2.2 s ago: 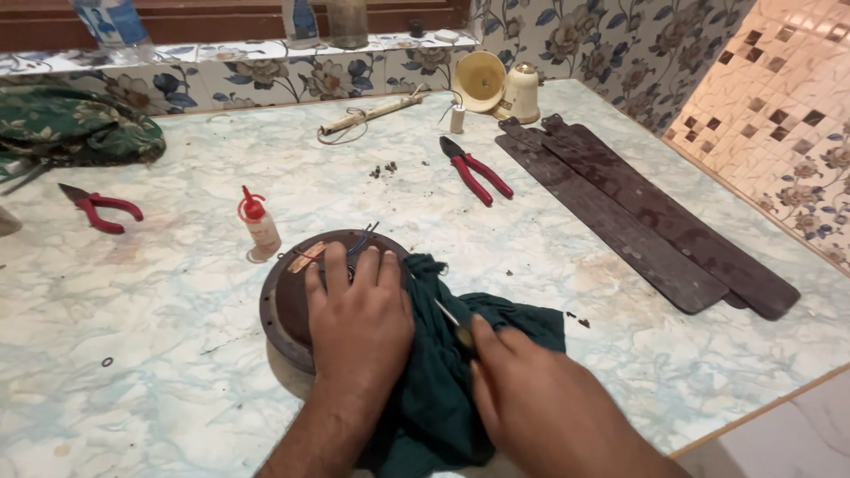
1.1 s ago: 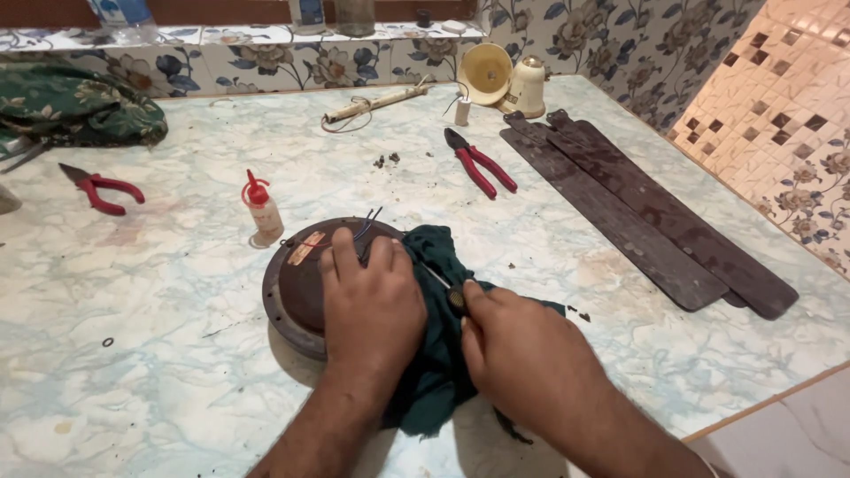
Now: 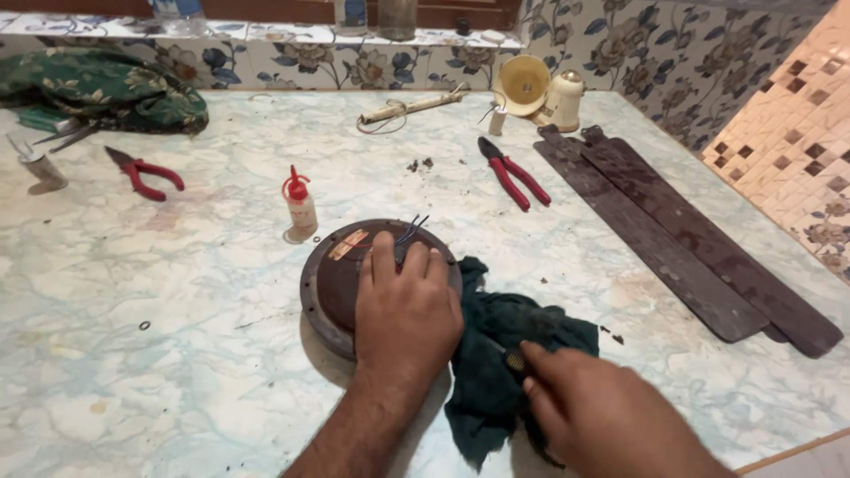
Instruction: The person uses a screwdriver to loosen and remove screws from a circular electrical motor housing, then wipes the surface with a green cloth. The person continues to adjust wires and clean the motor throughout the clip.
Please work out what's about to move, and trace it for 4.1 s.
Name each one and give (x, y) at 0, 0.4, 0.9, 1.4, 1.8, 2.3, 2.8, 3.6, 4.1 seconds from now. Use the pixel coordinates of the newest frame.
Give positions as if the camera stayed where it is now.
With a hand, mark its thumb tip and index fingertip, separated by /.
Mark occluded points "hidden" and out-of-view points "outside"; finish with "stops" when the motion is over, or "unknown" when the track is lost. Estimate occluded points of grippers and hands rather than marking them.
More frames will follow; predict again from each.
plain dark green cloth: (505, 352) (501, 359) (501, 359) (533, 342) (536, 340) (526, 344) (522, 364) (516, 340) (573, 283)
black and yellow screwdriver: (515, 358) (539, 328) (526, 298) (584, 253) (438, 332) (440, 306) (445, 289) (471, 229) (724, 202)
left hand: (443, 280)/(433, 255) (446, 287)/(436, 251) (416, 298)/(428, 275) (405, 296)/(415, 276) (405, 314)/(418, 285) (411, 314)/(416, 287) (414, 310)/(418, 286) (407, 310)/(417, 276) (425, 305)/(419, 268)
right hand: (526, 386)/(524, 355) (561, 366)/(563, 328) (510, 336)/(522, 325) (559, 300)/(569, 274) (461, 352)/(458, 316) (465, 340)/(457, 305) (476, 312)/(471, 285) (491, 262)/(493, 239) (678, 203)/(672, 202)

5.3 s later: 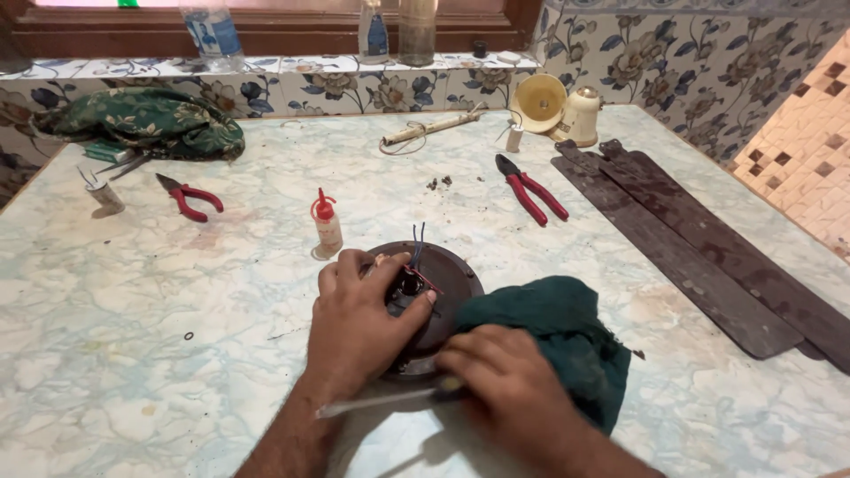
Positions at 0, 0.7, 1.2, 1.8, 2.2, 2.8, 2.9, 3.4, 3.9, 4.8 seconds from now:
plain dark green cloth: (558, 332) (529, 329) (571, 399) (530, 407) (525, 399) (487, 400) (489, 389) (509, 367) (515, 365) (526, 371)
black and yellow screwdriver: (441, 392) (538, 354) (669, 309) (584, 392) (551, 399) (538, 381) (536, 366) (535, 340) (516, 313) (571, 367)
left hand: (431, 302)/(404, 260) (426, 300)/(392, 259) (574, 457)/(557, 387) (478, 365)/(457, 346) (504, 383)/(454, 328) (450, 301)/(436, 246) (449, 293)/(428, 266) (426, 263)/(421, 252) stops
right hand: (453, 398)/(444, 355) (527, 371)/(519, 347) (648, 385)/(636, 356) (610, 446)/(601, 385) (586, 455)/(582, 409) (564, 438)/(561, 387) (554, 414)/(549, 368) (557, 392)/(544, 347) (536, 353)/(522, 312) (611, 419)/(580, 365)

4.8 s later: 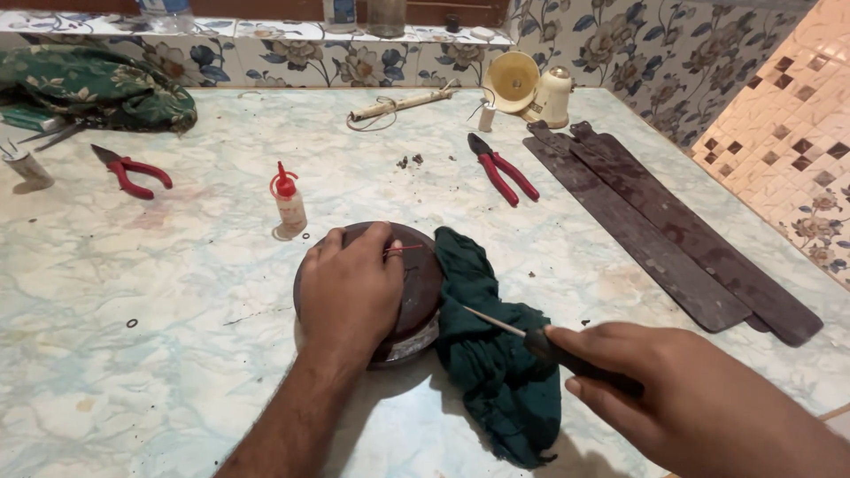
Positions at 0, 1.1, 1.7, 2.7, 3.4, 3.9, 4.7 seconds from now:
plain dark green cloth: (494, 348) (491, 352) (490, 348) (495, 343) (492, 336) (489, 334) (482, 328)
black and yellow screwdriver: (538, 343) (492, 285) (496, 285) (524, 330) (522, 302) (528, 339) (485, 279)
right hand: (576, 391)/(546, 340) (506, 314)/(486, 278) (510, 309)/(490, 280) (550, 373)/(535, 335) (558, 339)/(541, 310) (550, 384)/(536, 338) (493, 300)/(479, 270)

